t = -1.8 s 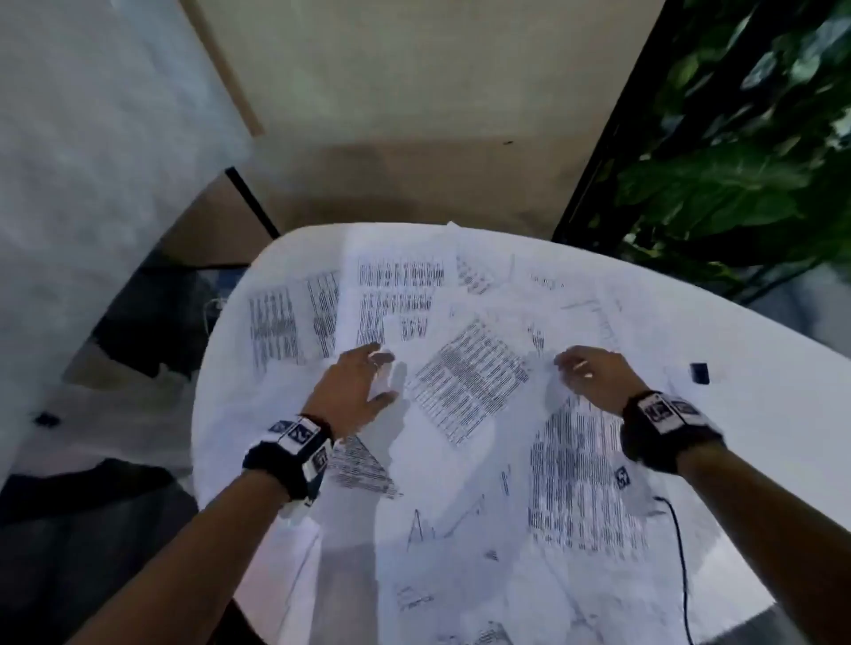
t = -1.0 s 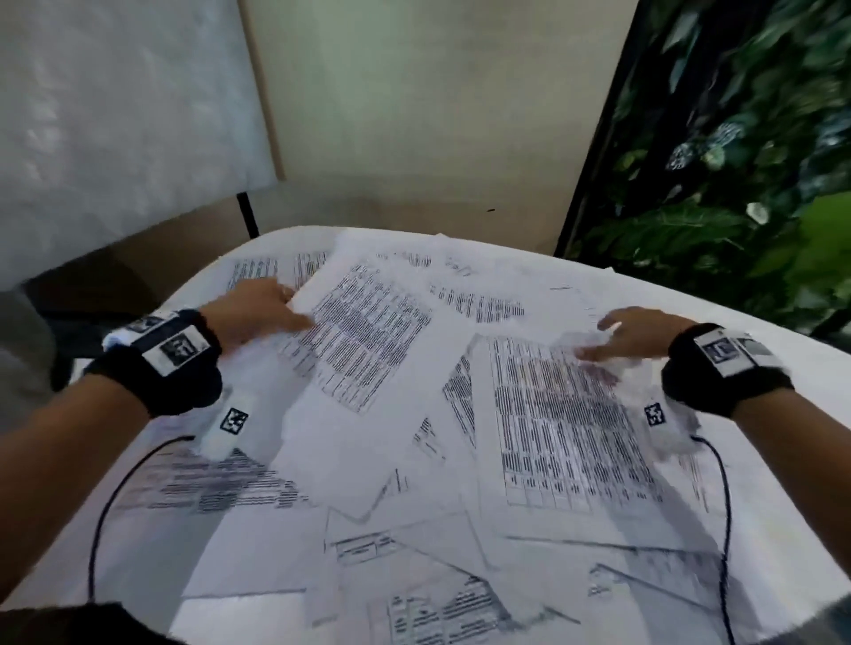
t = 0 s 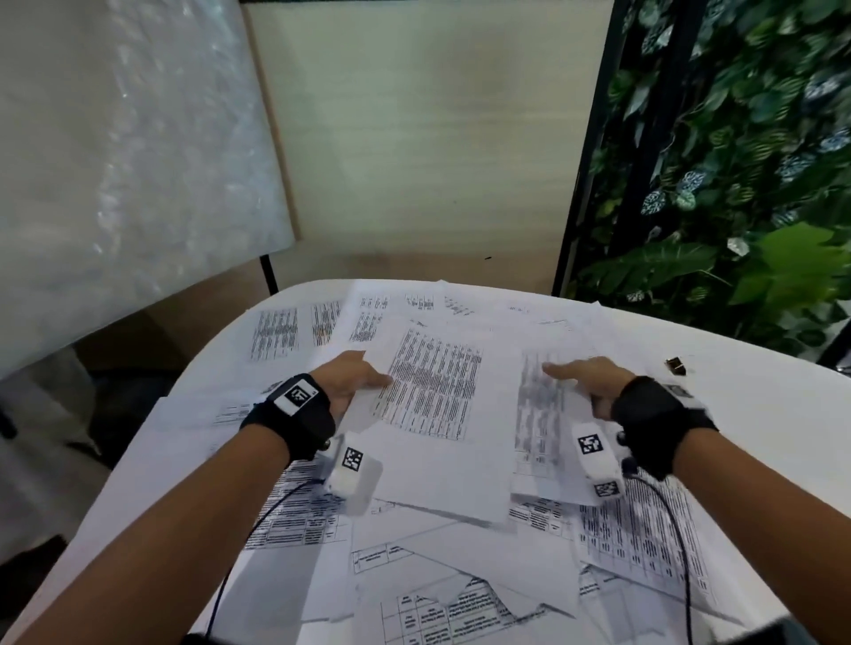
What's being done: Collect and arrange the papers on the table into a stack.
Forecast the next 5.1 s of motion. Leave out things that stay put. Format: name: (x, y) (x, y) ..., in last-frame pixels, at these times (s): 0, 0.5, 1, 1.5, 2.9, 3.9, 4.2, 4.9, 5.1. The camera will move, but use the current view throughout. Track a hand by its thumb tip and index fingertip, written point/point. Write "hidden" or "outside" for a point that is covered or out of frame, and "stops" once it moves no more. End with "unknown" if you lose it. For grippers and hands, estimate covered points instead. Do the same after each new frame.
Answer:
stack of printed papers: (432, 419) (446, 390) (444, 396) (415, 391) (96, 449) (246, 454) (304, 432) (337, 410) (337, 413)
printed table sheet: (548, 419) (542, 355) (548, 387) (543, 208) (219, 539) (261, 456) hidden hidden hidden
fanned bunch of printed sheets: hidden hidden hidden hidden (451, 379) (358, 350) (435, 289) (492, 363) (503, 368)
left hand: (390, 385)/(388, 373) (403, 376)/(407, 362) (417, 378)/(401, 354) (388, 368)/(377, 371) (112, 464)/(110, 499) (172, 438)/(178, 422) (249, 395)/(225, 402) (281, 412)/(272, 395) (276, 411)/(280, 413)
right hand: (533, 369)/(558, 381) (513, 364)/(516, 333) (534, 323)/(529, 317) (610, 203)/(615, 196) (224, 496)/(234, 398) (396, 325)/(394, 321) (478, 315)/(479, 305) (510, 349)/(538, 342) (533, 381)/(571, 368)

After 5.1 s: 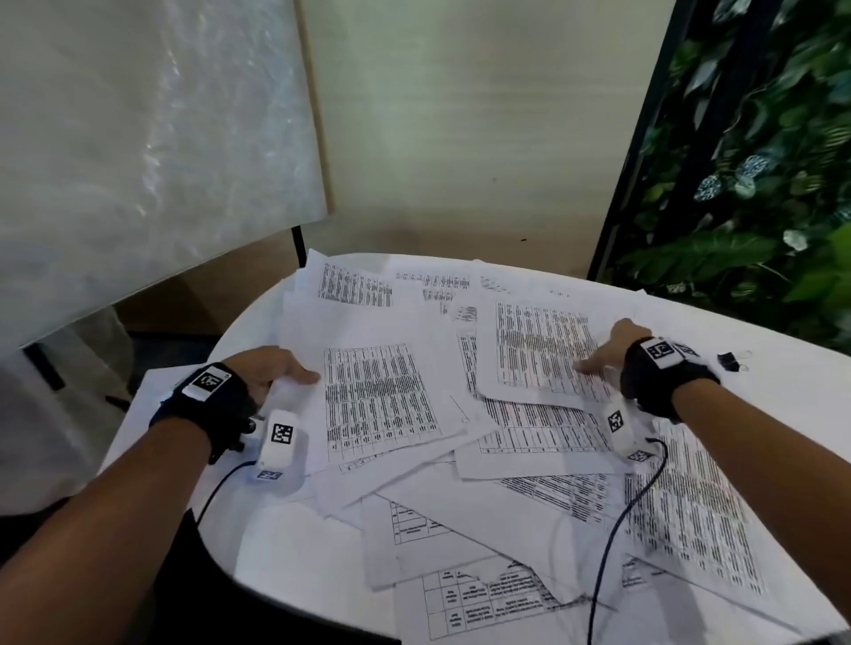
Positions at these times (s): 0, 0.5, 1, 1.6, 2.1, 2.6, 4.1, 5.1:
stack of printed papers: (376, 386) (376, 390) (367, 345) (377, 356) (383, 366) (392, 354) (435, 374) (405, 400)
fanned bunch of printed sheets: (543, 352) (537, 367) (621, 211) (601, 328) (607, 343) (580, 267) (449, 370) (409, 387)
left hand: (313, 380)/(318, 382) (310, 383)/(320, 374) (310, 337)/(309, 326) (317, 344)/(326, 329) (319, 357)/(321, 351) (359, 329)/(361, 325) (380, 332)/(375, 316) (346, 365)/(355, 339)
right hand: (575, 368)/(616, 356) (560, 357)/(574, 345) (671, 173)/(721, 190) (637, 326)/(643, 304) (642, 358)/(637, 329) (595, 299)/(609, 285) (558, 314)/(560, 334) (575, 359)/(569, 335)

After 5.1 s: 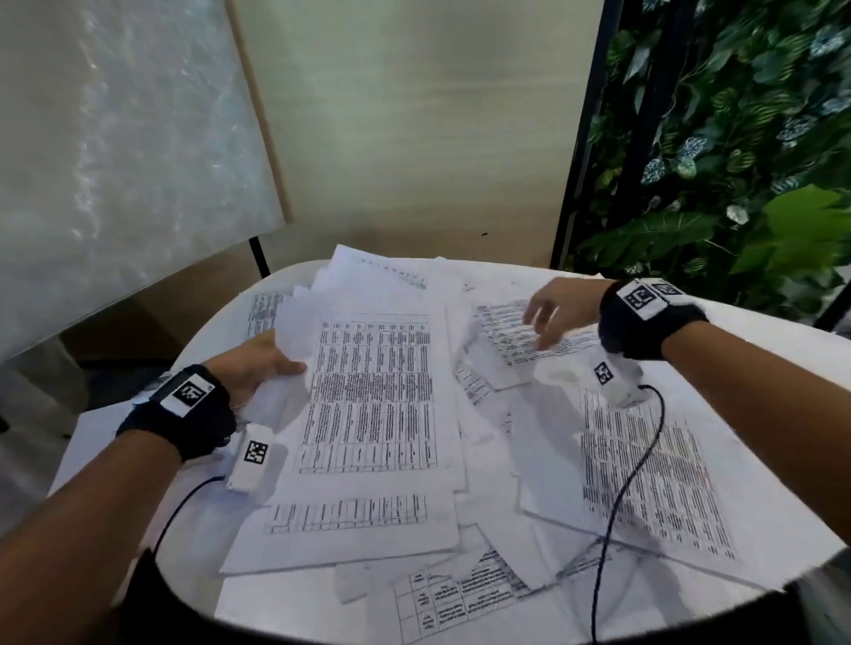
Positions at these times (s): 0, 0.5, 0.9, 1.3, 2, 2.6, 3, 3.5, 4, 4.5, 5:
stack of printed papers: (372, 406) (363, 392) (379, 395) (376, 395) (373, 399) (371, 403) (371, 401) (393, 394) (384, 391) (387, 408) (417, 421)
printed paper sheet: (525, 335) (545, 332) (513, 339) (521, 341) (543, 335) (621, 461) (629, 429) (616, 461) (584, 410) (512, 268) (417, 421)
printed table sheet: (645, 472) (645, 472) (645, 472) (645, 472) (645, 472) (742, 565) (725, 536) hidden hidden hidden hidden
left hand: (307, 377)/(316, 348) (307, 367)/(303, 356) (323, 384)/(306, 379) (306, 385)/(311, 373) (310, 380)/(312, 370) (310, 381)/(308, 363) (312, 382)/(308, 358) (333, 366)/(329, 351) (325, 373)/(330, 350) (335, 352)/(345, 347) (350, 375)/(355, 360)
right hand: (534, 349)/(528, 325) (596, 345)/(619, 325) (527, 364)/(543, 323) (540, 340)/(603, 314) (567, 330)/(631, 277) (641, 417)/(683, 394) (659, 343)/(674, 339) (626, 411)/(689, 408) (627, 359)/(650, 354) (574, 225)/(583, 230) (512, 344)/(533, 351)

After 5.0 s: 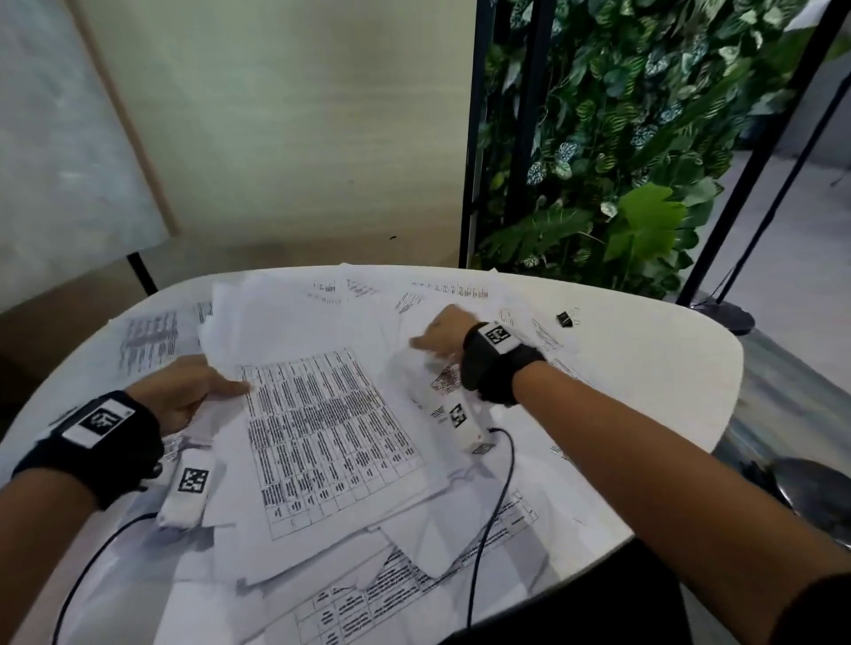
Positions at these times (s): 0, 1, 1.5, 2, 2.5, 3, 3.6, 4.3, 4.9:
stack of printed papers: (326, 432) (237, 391) (289, 385) (320, 381) (329, 366) (319, 363) (320, 349) (319, 348) (307, 389)
loose bunch of printed sheets: (445, 366) (512, 279) (403, 340) (322, 360) hidden hidden hidden hidden hidden
left hand: (244, 394)/(251, 377) (153, 359)/(158, 346) (237, 341)/(247, 331) (246, 385)/(251, 357) (268, 379)/(270, 339) (261, 378)/(264, 350) (261, 362)/(265, 337) (264, 376)/(279, 353) (242, 395)/(248, 373)
right hand: (411, 343)/(433, 347) (559, 192)/(562, 168) (447, 268)/(456, 241) (426, 334)/(439, 316) (365, 338)/(400, 347) (372, 327)/(423, 304) (364, 320)/(423, 301) (380, 315)/(424, 311) (398, 346)/(401, 309)

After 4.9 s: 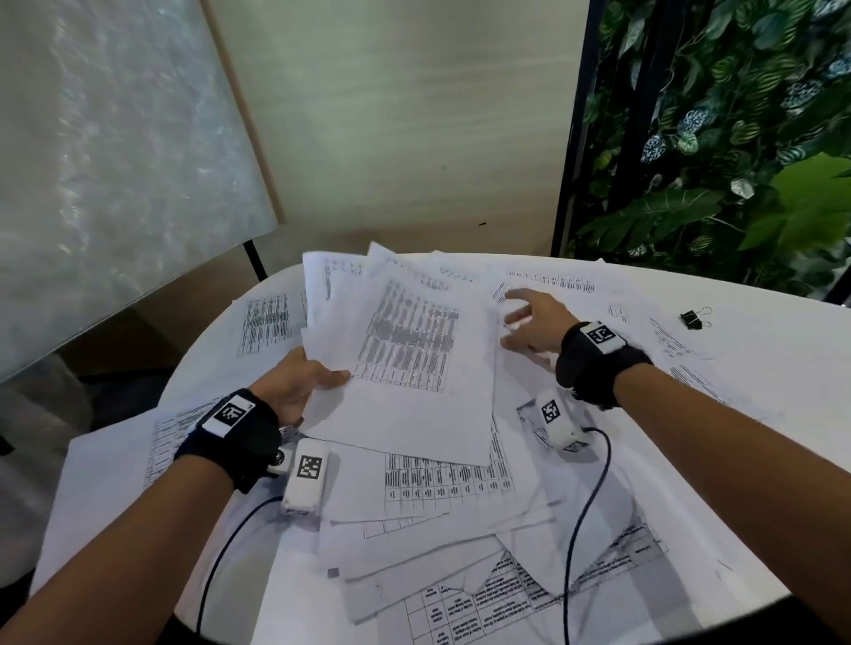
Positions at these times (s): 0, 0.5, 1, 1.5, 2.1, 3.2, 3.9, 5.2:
stack of printed papers: (406, 379) (409, 374) (392, 383) (381, 412) (390, 385) (380, 393) (369, 402) (345, 413)
single printed sheet: hidden (520, 283) (541, 146) (462, 251) (398, 398) (380, 393) (368, 395) hidden
few overlapping printed sheets: hidden hidden hidden hidden hidden (497, 278) (539, 135) (346, 420)
left hand: (348, 380)/(352, 358) (346, 387)/(359, 352) (317, 386)/(331, 357) (325, 380)/(332, 352) (328, 379)/(333, 347) (308, 379)/(311, 337) (294, 389)/(306, 361) (273, 397)/(276, 385)
right hand: (498, 341)/(502, 301) (555, 285)/(552, 289) (705, 83)/(685, 67) (579, 184)/(565, 183) (505, 275)/(535, 271) (521, 302)/(531, 286) (637, 125)/(636, 141) (506, 343)/(535, 328)

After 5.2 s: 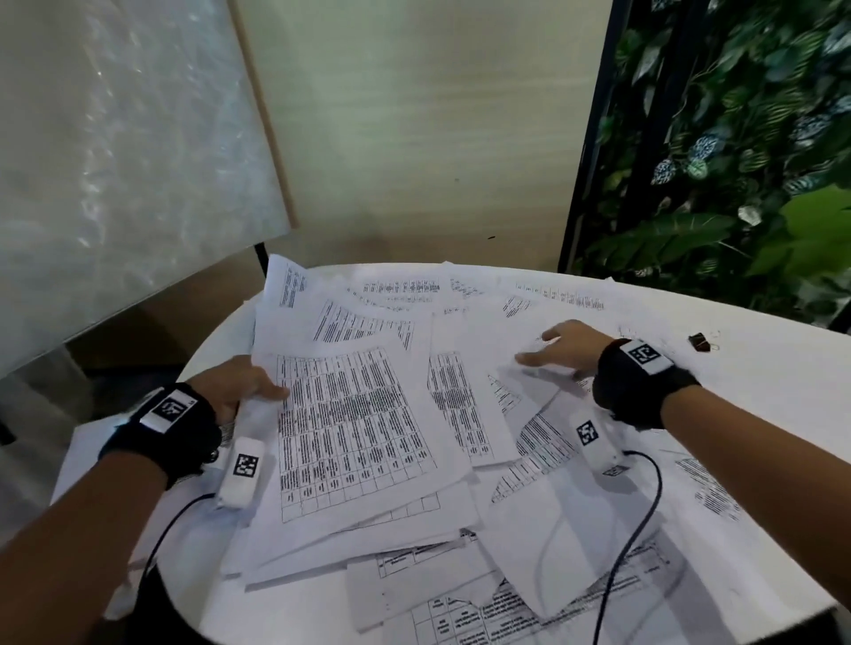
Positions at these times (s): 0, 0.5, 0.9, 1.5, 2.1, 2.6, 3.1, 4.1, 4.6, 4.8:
stack of printed papers: (352, 419) (355, 419) (349, 418) (383, 416) (358, 407) (362, 409) (360, 416) (361, 412) (367, 413) (368, 416)
few overlapping printed sheets: (532, 399) (556, 317) (498, 324) (386, 402) (355, 394) hidden hidden hidden hidden hidden
few overlapping printed sheets: hidden hidden hidden hidden (547, 378) (504, 369) (483, 347) (482, 341) (558, 270) (552, 214)
left hand: (282, 399)/(285, 387) (295, 392)/(289, 380) (318, 368)/(322, 354) (343, 388)/(343, 367) (302, 385)/(304, 371) (300, 393)/(301, 386) (301, 395)/(302, 384) (303, 395)/(304, 385) (308, 391)/(309, 385) (316, 392)/(320, 385)
right hand: (516, 357)/(545, 343) (613, 284)/(615, 262) (568, 258)/(565, 228) (519, 361)/(519, 322) (541, 342)/(542, 338) (495, 358)/(528, 345) (465, 315)/(481, 341) (475, 341)/(479, 359) (560, 259)/(553, 221) (582, 175)/(561, 139)

